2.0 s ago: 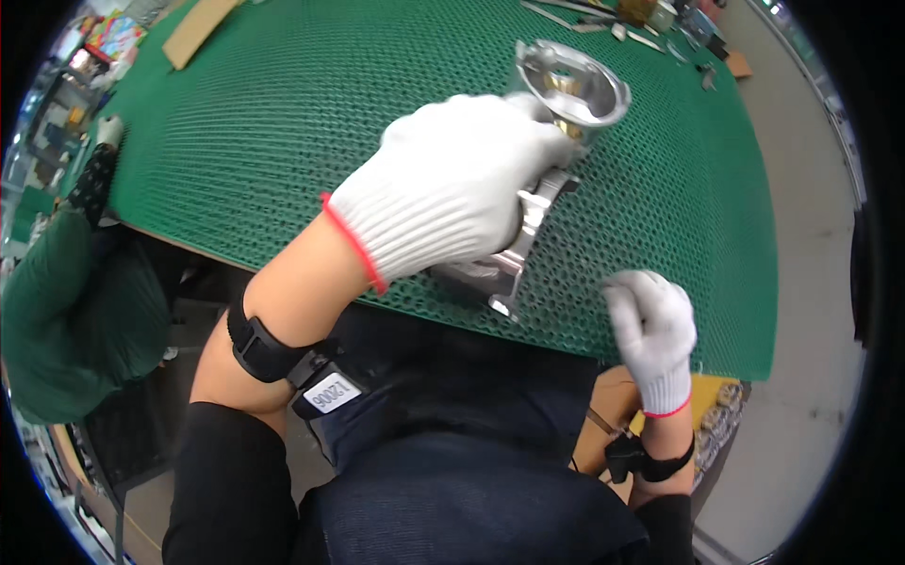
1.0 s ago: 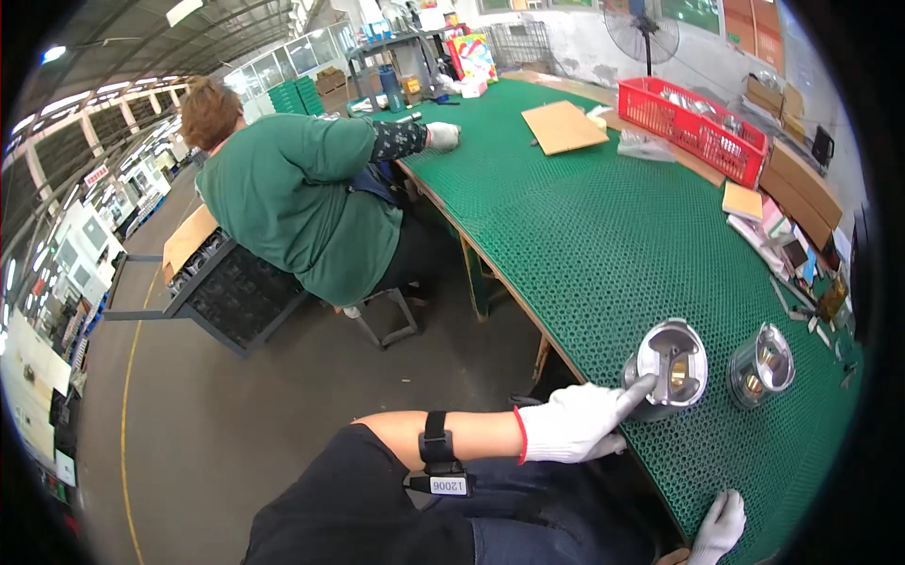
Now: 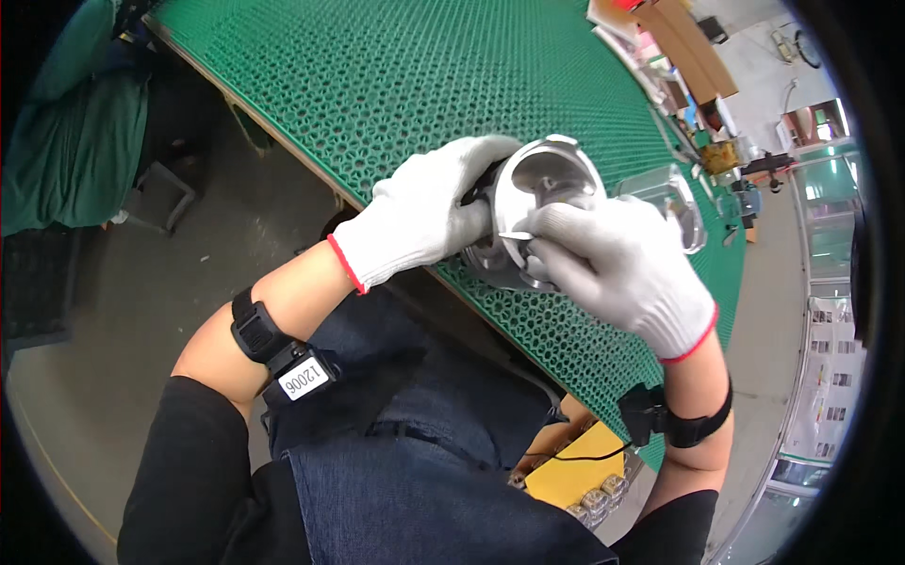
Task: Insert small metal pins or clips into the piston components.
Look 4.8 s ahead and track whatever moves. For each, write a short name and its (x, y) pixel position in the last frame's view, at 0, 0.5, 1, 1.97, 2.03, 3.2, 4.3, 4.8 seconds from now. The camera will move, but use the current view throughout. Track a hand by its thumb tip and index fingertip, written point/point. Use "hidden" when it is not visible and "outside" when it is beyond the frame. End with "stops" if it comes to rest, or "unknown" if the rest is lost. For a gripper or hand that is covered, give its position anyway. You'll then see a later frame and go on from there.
silver piston with brass bushings: (537, 212) (536, 207) outside outside outside hidden hidden hidden
silver piston with brass bushings: (665, 205) (665, 205) (665, 205) (680, 224) (667, 217) (554, 260) (595, 329) (577, 310)
thin metal deburring tool: (516, 236) (523, 275) (627, 364) (628, 386) (627, 383) hidden (591, 363) (575, 370)
left hand: (509, 206)/(514, 145) (483, 209)/(501, 148) (501, 412)/(558, 364) (662, 222)/(701, 224) (660, 227)/(686, 223) (527, 248)/(587, 216) (608, 309)/(639, 288) (643, 278)/(654, 272)
right hand: (544, 245)/(544, 232) (561, 285)/(559, 275) (628, 376)/(635, 365) (623, 386)/(630, 383) (623, 384)/(631, 381) (627, 389)/(637, 380) (596, 370)/(596, 375) (581, 382)/(596, 392)

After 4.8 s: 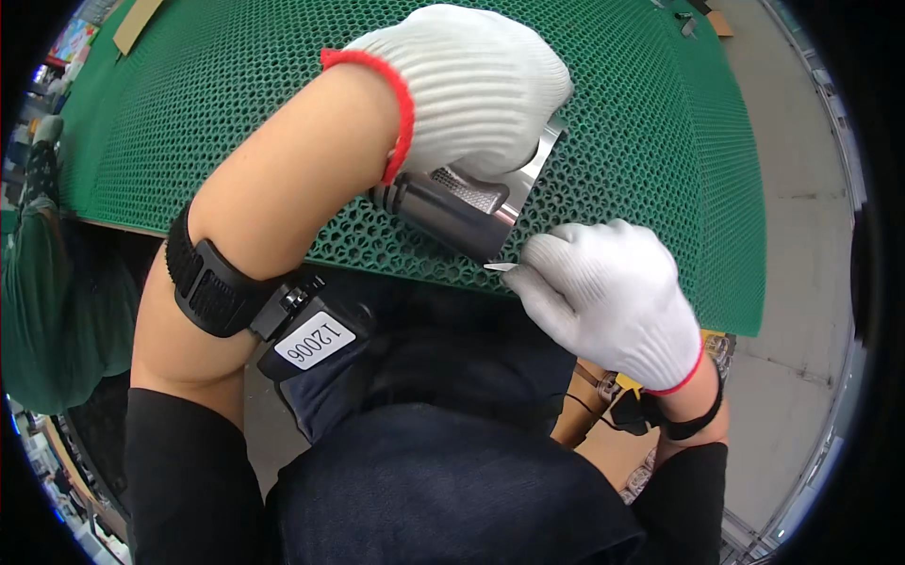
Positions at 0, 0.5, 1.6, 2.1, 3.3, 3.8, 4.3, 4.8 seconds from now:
silver piston with brass bushings: (467, 195) (334, 128) (507, 192) (483, 171) (335, 119) (339, 113) (157, 76) (130, 84)
thin metal deburring tool: (501, 267) hidden (511, 222) (530, 214) (588, 135) (612, 134) (622, 143) (622, 143)
left hand: (515, 108)/(539, 93) (346, 247)/(220, 130) (500, 153)/(524, 101) (490, 95)/(515, 85) (299, 275)/(272, 158) (311, 220)/(339, 152) (171, 87)/(158, 72) (203, 372)/(228, 291)
right hand: (512, 279)/(552, 280) (526, 334)/(517, 331) (515, 234)/(516, 234) (522, 221)/(539, 224) (624, 182)/(603, 134) (636, 186)/(641, 140) unknown

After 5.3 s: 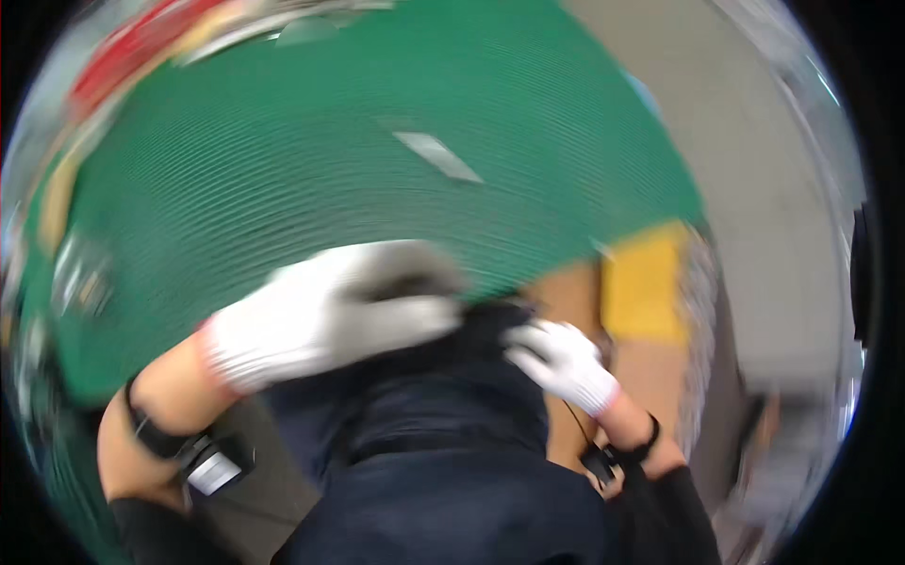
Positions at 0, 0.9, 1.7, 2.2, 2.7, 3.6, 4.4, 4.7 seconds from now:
silver piston with brass bushings: hidden (712, 347) (712, 347) (712, 347) (708, 347) (689, 360) hidden hidden
silver piston with brass bushings: hidden (711, 377) (711, 377) (711, 377) (699, 374) (673, 387) hidden hidden
left hand: (440, 321)/(452, 287) (614, 197)/(661, 194) (656, 185)/(687, 165) (638, 178)/(656, 146) (621, 134)/(626, 108) (668, 219)/(698, 186) (632, 408)/(633, 394) (600, 379)/(605, 367)
right hand: (512, 355)/(511, 344) (542, 422)/(535, 424) (649, 379)/(647, 380) (698, 364)/(706, 370) (700, 360)/(706, 367) (675, 378)/(684, 383) (601, 400)/(604, 387) (592, 384)/(599, 353)

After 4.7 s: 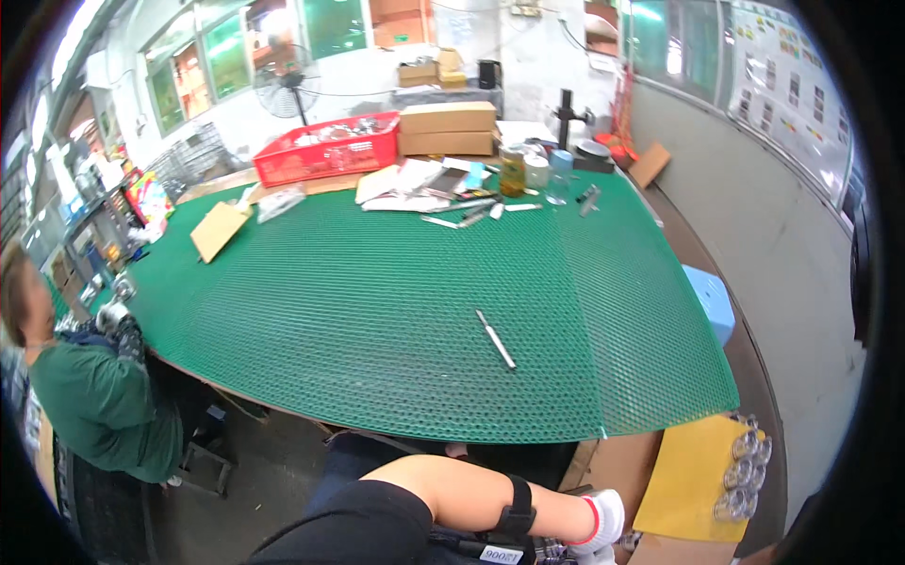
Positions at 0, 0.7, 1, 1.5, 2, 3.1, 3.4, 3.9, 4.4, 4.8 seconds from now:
silver piston with brass bushings: hidden (338, 342) (337, 360) (319, 367) (320, 366) (404, 378) (400, 380) (333, 356) (363, 365) (396, 385)
silver piston with brass bushings: hidden (480, 409) (430, 277) (412, 276) stops
thin metal deburring tool: (496, 340) (496, 340) (496, 330) (496, 314) hidden (423, 403) (418, 413) (433, 470) (431, 427) (430, 389)
left hand: (577, 545)/(587, 538) (324, 347)/(328, 324) (342, 387)/(341, 367) (325, 399)/(314, 381) (312, 360)/(291, 332) (416, 342)/(434, 324) (420, 341)/(441, 323) (333, 411)/(281, 341) (362, 348)/(371, 314) (396, 384)/(410, 351)
right hand: (567, 547)/(587, 526) (489, 394)/(494, 341) (413, 308)/(408, 300) (506, 335)/(497, 313) (517, 400)/(512, 384) (443, 411)/(425, 393) (454, 412)/(432, 397) (426, 467)/(413, 465) (460, 436)/(453, 449) (425, 392)/(431, 400)

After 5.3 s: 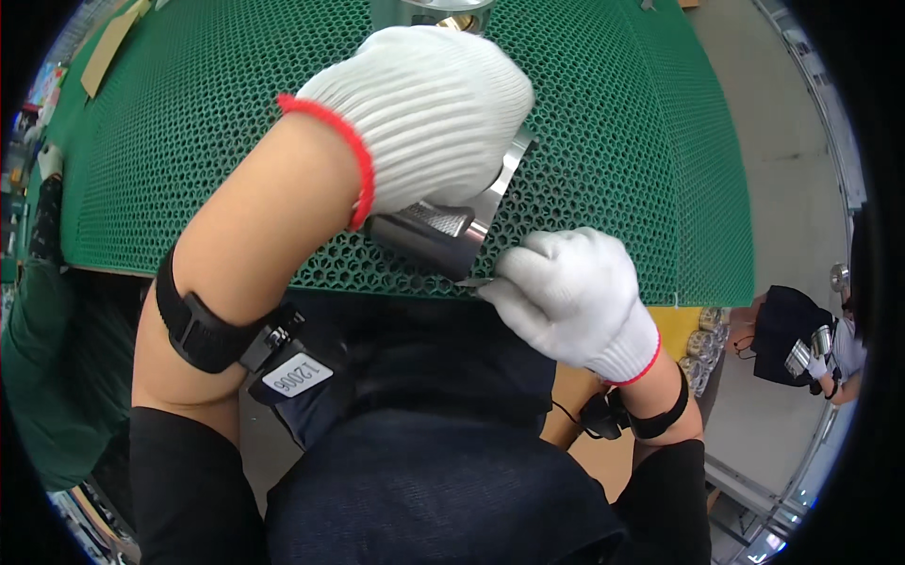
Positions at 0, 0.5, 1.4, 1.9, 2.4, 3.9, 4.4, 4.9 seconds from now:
silver piston with brass bushings: (450, 219) (275, 186) (205, 75) (155, 62) (155, 62) (155, 62) hidden hidden
silver piston with brass bushings: (431, 14) (431, 14) (431, 14) (428, 4) (297, 210) (389, 160) (515, 272) (496, 238)
thin metal deburring tool: (475, 282) (505, 263) (543, 237) (533, 222) hidden hidden (554, 239) (512, 295)
left hand: (458, 126)/(482, 96) (227, 227)/(215, 143) (194, 131)/(199, 70) (442, 37)/(453, 9) (276, 212)/(253, 149) (332, 232)/(279, 138) (496, 244)/(542, 188) (508, 160)/(521, 143)
right hand: (487, 291)/(523, 287) (560, 220)/(568, 219) (542, 238)/(566, 244) (536, 231)/(555, 231) (558, 224)/(570, 215) (505, 321)/(487, 339) (555, 255)/(530, 280) (518, 299)/(550, 303)

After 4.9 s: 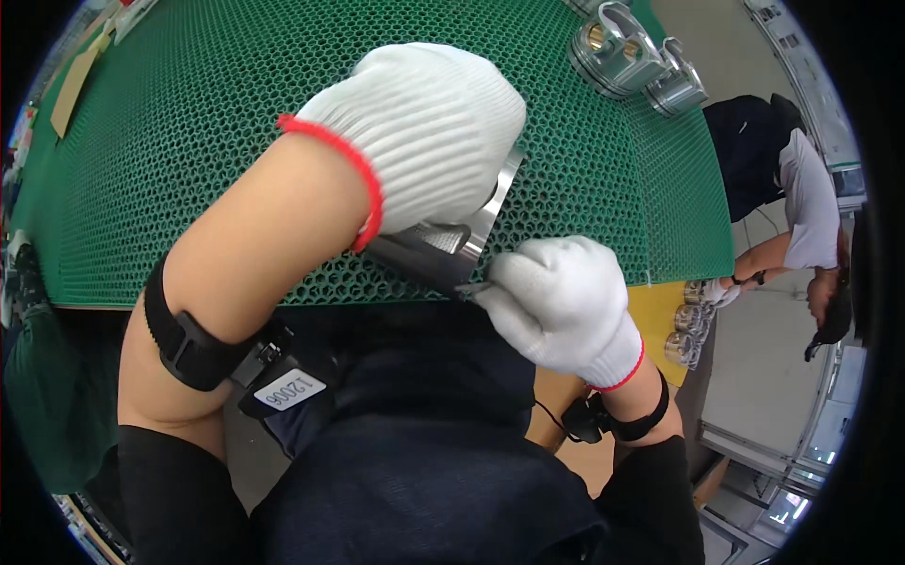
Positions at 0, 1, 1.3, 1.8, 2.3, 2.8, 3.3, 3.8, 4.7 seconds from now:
silver piston with brass bushings: (450, 233) (103, 191) (97, 171) stops
silver piston with brass bushings: (676, 82) (679, 80) (686, 136) (357, 213) (320, 241) (302, 193) (403, 269) (394, 227) (289, 178)
thin metal deburring tool: (471, 290) hidden hidden hidden (494, 200) (496, 206) (443, 243) (430, 286) (484, 330)
left hand: (452, 152)/(466, 133) (82, 229)/(64, 219) (156, 226)/(134, 182) (322, 262)/(315, 165) (318, 300)/(299, 249) (281, 178)/(269, 109) (390, 230)/(419, 160) (412, 134)/(443, 108) (276, 176)/(264, 107)
right hand: (477, 293)/(512, 294) (672, 89)/(676, 87) (694, 141)/(701, 138) (418, 101)/(409, 35) (521, 230)/(496, 188) (517, 231)/(502, 193) (440, 269)/(441, 258) (442, 295)/(474, 289) (484, 346)/(463, 356)

